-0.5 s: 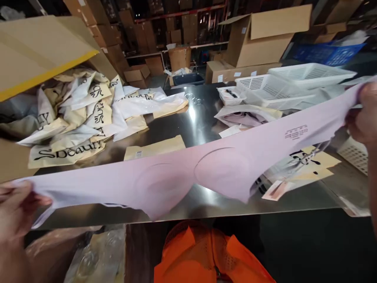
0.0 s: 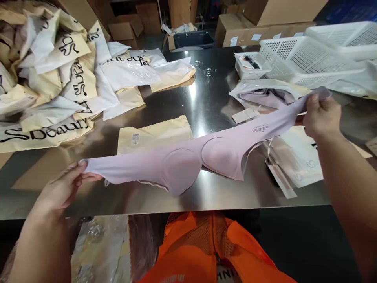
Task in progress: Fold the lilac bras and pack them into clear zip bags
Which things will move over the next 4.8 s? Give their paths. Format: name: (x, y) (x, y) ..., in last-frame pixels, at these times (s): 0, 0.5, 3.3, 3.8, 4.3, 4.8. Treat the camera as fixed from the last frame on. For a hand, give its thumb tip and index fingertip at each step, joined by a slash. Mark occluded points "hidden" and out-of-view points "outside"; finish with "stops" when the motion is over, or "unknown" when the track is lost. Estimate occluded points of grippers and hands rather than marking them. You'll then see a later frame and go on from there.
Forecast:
lilac bra: (200, 156) (201, 154) (192, 162) (178, 169) (181, 169) (186, 166)
left hand: (95, 164)/(93, 165) (136, 151)/(136, 155) (119, 173)/(115, 180) (124, 178)/(125, 181) (117, 173)/(118, 183) (127, 161)/(124, 162)
right hand: (312, 94)/(304, 98) (325, 94)/(317, 94) (257, 117)/(260, 119) (184, 168)/(184, 159) (222, 197)/(222, 202) (215, 204)/(212, 209)

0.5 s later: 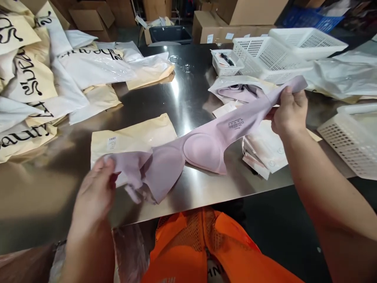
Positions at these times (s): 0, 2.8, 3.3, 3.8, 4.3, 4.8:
lilac bra: (184, 153) (177, 161) (163, 170) (166, 170) (168, 168) (180, 162)
left hand: (108, 158)/(110, 162) (95, 185)/(90, 193) (101, 189)/(104, 192) (89, 186)/(93, 196) (93, 174)/(90, 174) (176, 139)/(177, 134)
right hand: (287, 88)/(281, 88) (235, 112)/(238, 113) (167, 170)/(167, 160) (208, 193)/(209, 197) (202, 201)/(200, 205) (187, 193)/(183, 180)

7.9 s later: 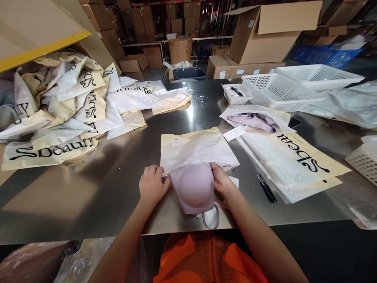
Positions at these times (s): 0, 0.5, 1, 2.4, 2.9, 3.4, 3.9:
lilac bra: (196, 189) (196, 182) (197, 175) hidden hidden hidden hidden
cream and clear zip bag: (197, 149) (198, 153) (186, 159) (186, 167) (183, 173) (175, 192) (176, 185)
left hand: (167, 175)/(163, 171) (185, 184)/(187, 189) (176, 191)/(175, 198) (169, 207)/(166, 215) (169, 216)/(160, 230) (127, 206)/(125, 217) (133, 169)/(132, 173)

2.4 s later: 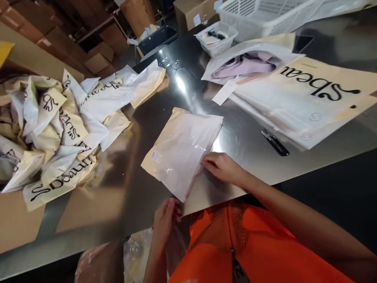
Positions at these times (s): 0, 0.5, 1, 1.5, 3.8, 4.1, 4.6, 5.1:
cream and clear zip bag: (183, 151) (181, 159) (180, 178) (183, 169) (348, 16) stops
Sbeauty zip bag with beige contents: (115, 129) (115, 129) (115, 129) (115, 129) (115, 129) (115, 129) (113, 120) (110, 103)
left hand: (174, 197)/(176, 202) (173, 207)/(171, 220) (138, 207)/(141, 215) (134, 172)/(135, 175) unknown
right hand: (201, 165)/(201, 170) (184, 172)/(194, 185) (219, 129)/(219, 132) (184, 119)/(188, 125) (242, 139)/(238, 126) (240, 147)/(236, 137) unknown

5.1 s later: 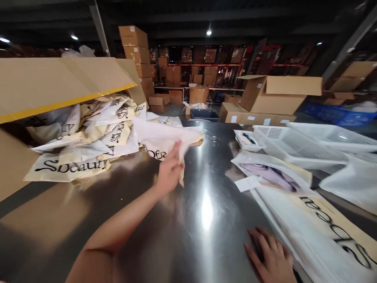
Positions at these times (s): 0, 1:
Sbeauty zip bag with beige contents: (167, 143) (209, 223)
left hand: (180, 162)/(179, 166) outside
right hand: (249, 243)/(248, 233) (268, 241)/(270, 248)

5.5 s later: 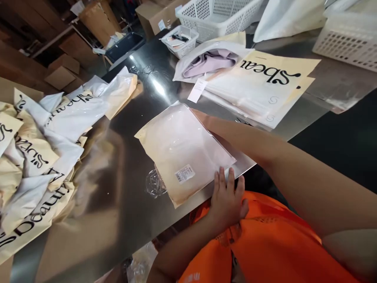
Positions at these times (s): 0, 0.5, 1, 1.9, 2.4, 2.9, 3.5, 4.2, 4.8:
Sbeauty zip bag with beige contents: (184, 152) (184, 152) (157, 162) (150, 161) (155, 157) (158, 150) stops
beige bra: hidden hidden (186, 157) (173, 162) (164, 166) (172, 156) (181, 157) (203, 142) (204, 142)
left hand: (246, 199)/(241, 177) (241, 195)/(238, 175) (170, 181)/(167, 176) (110, 186)/(112, 176) (119, 169)/(124, 166) (131, 165)/(136, 163) (146, 162)/(149, 163) (150, 163)/(153, 164) (151, 163)/(153, 164)

